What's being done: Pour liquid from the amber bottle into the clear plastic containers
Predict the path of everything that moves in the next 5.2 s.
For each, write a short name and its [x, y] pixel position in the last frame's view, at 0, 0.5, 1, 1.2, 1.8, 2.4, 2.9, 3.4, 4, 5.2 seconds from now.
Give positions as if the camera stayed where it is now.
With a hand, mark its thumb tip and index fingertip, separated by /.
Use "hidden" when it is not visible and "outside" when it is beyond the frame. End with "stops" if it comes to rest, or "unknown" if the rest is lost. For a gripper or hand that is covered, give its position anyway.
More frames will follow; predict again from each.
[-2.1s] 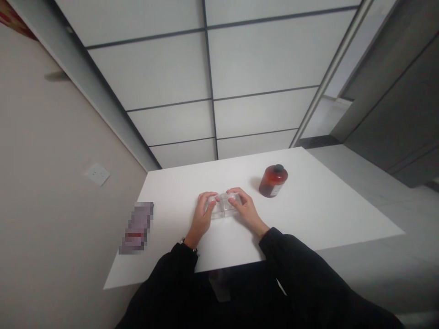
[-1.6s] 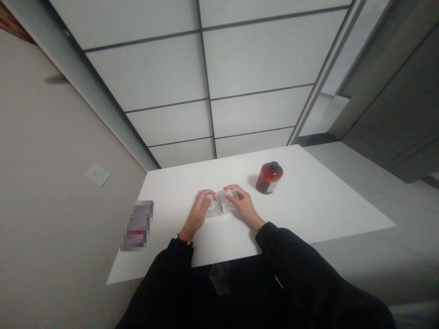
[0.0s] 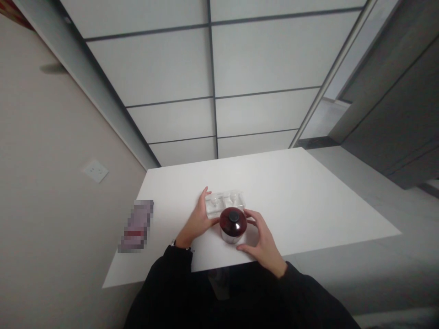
amber bottle: [233, 225] [233, 225] [233, 225] [233, 225] [233, 225] [233, 224] [244, 226] [242, 227] [245, 233] [241, 228]
black bottle cap: [233, 218] [234, 217] [234, 217] [234, 217] [234, 217] [234, 216] [247, 217] [243, 219] [242, 225] [215, 221]
clear square plastic container: [215, 204] [215, 204] [215, 204] [215, 204] [215, 204] [215, 204] [212, 201] [207, 196] stops
left hand: [223, 218]/[206, 187] [220, 218]/[205, 190] [218, 215]/[205, 189] [218, 214]/[207, 189] [217, 212]/[215, 195] [220, 215]/[211, 191] [216, 211]/[205, 189] [211, 208]/[204, 190] [251, 226]/[253, 209] [218, 224]/[220, 216]
right hand: [235, 247]/[244, 211] [244, 242]/[253, 197] [245, 237]/[255, 196] [246, 237]/[255, 196] [246, 234]/[253, 197] [228, 246]/[241, 210] [237, 239]/[248, 210] [234, 241]/[241, 212] stops

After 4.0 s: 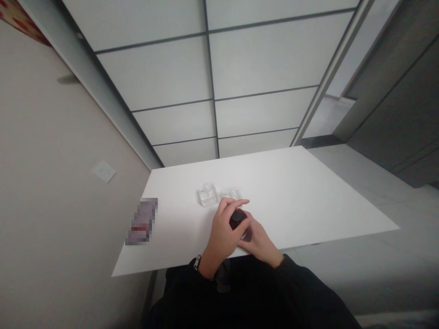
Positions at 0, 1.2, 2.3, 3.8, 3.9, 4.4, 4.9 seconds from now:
black bottle cap: [237, 218] [214, 217] [220, 218] stops
clear square plastic container: [230, 195] [230, 195] [235, 193] stops
white pump top with tube: hidden hidden hidden [234, 184] [231, 181] [224, 174] [225, 176]
left hand: [246, 218]/[248, 203] [217, 219]/[219, 212] [232, 196]/[238, 183] [235, 187]/[238, 184] [235, 184]/[234, 183] [228, 175]/[227, 174] [229, 177]/[231, 173]
right hand: [230, 237]/[233, 211] [231, 236]/[236, 209] [232, 210]/[229, 186] [235, 204]/[233, 184] stops

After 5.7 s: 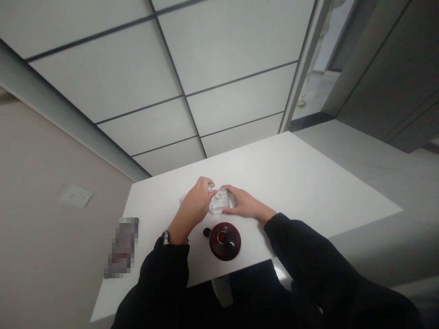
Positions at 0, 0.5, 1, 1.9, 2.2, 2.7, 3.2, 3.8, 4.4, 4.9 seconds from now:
white pump top with tube: [211, 189] [209, 190] [208, 191] [210, 187] [208, 187] [204, 184] [195, 185] [196, 184] [195, 180] [198, 185]
left hand: [213, 191]/[214, 187] [214, 195]/[212, 186] [212, 190]/[211, 187] [214, 191]/[213, 186] [213, 189]/[213, 184] [209, 188]/[210, 181] [204, 189]/[201, 184] [204, 188]/[202, 183] [196, 182]/[196, 176] [201, 188]/[201, 182]

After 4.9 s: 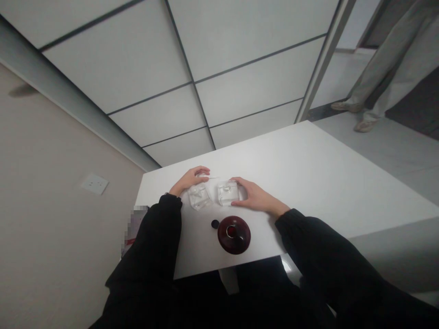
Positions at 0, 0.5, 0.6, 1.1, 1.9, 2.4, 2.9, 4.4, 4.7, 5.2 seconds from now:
amber bottle: [234, 235] [234, 235] [234, 235] [233, 229] [231, 222] [232, 220] [234, 219] [234, 215] stops
clear square plastic container: [228, 193] [228, 193] [228, 193] [238, 193] [243, 193] [240, 194] [239, 195] [237, 191] stops
left hand: [209, 179]/[209, 173] [182, 170]/[184, 166] [186, 195]/[187, 183] [245, 242]/[221, 211] [242, 234]/[215, 203] [243, 231]/[215, 200] [243, 230]/[216, 198] [245, 226]/[217, 195] stops
right hand: [231, 204]/[228, 182] [232, 203]/[228, 183] [232, 203]/[229, 182] [239, 204]/[240, 181] [250, 205]/[241, 180] [249, 203]/[238, 179] [243, 204]/[238, 180] [244, 198]/[235, 181] [244, 198]/[233, 183] [245, 197]/[232, 184]

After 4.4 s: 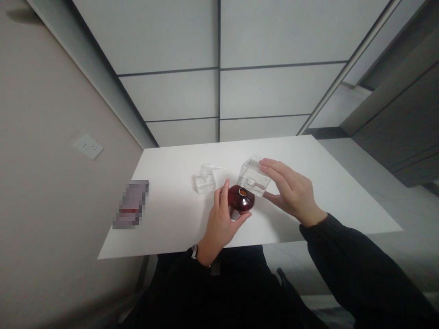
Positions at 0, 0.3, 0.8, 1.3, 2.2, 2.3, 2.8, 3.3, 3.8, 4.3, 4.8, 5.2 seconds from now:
right hand: [257, 185]/[259, 165] [257, 185]/[258, 166] [258, 184]/[258, 166] [259, 183]/[258, 166] [259, 182]/[255, 168] [259, 182]/[255, 168] [258, 183]/[256, 170] [260, 182]/[255, 171] [262, 181]/[255, 171] [263, 180]/[252, 172] stops

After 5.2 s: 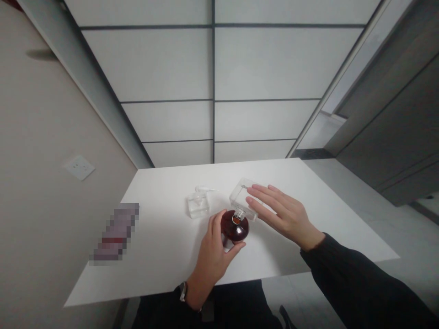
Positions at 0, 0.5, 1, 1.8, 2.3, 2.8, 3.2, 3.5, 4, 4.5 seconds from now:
right hand: [259, 206]/[245, 200] [259, 205]/[244, 202] [260, 204]/[245, 203] [258, 204]/[245, 204] [258, 203]/[244, 204] [258, 203]/[244, 206] [257, 204]/[244, 207] [256, 204]/[243, 208] [255, 205]/[242, 211] [255, 206]/[242, 213]

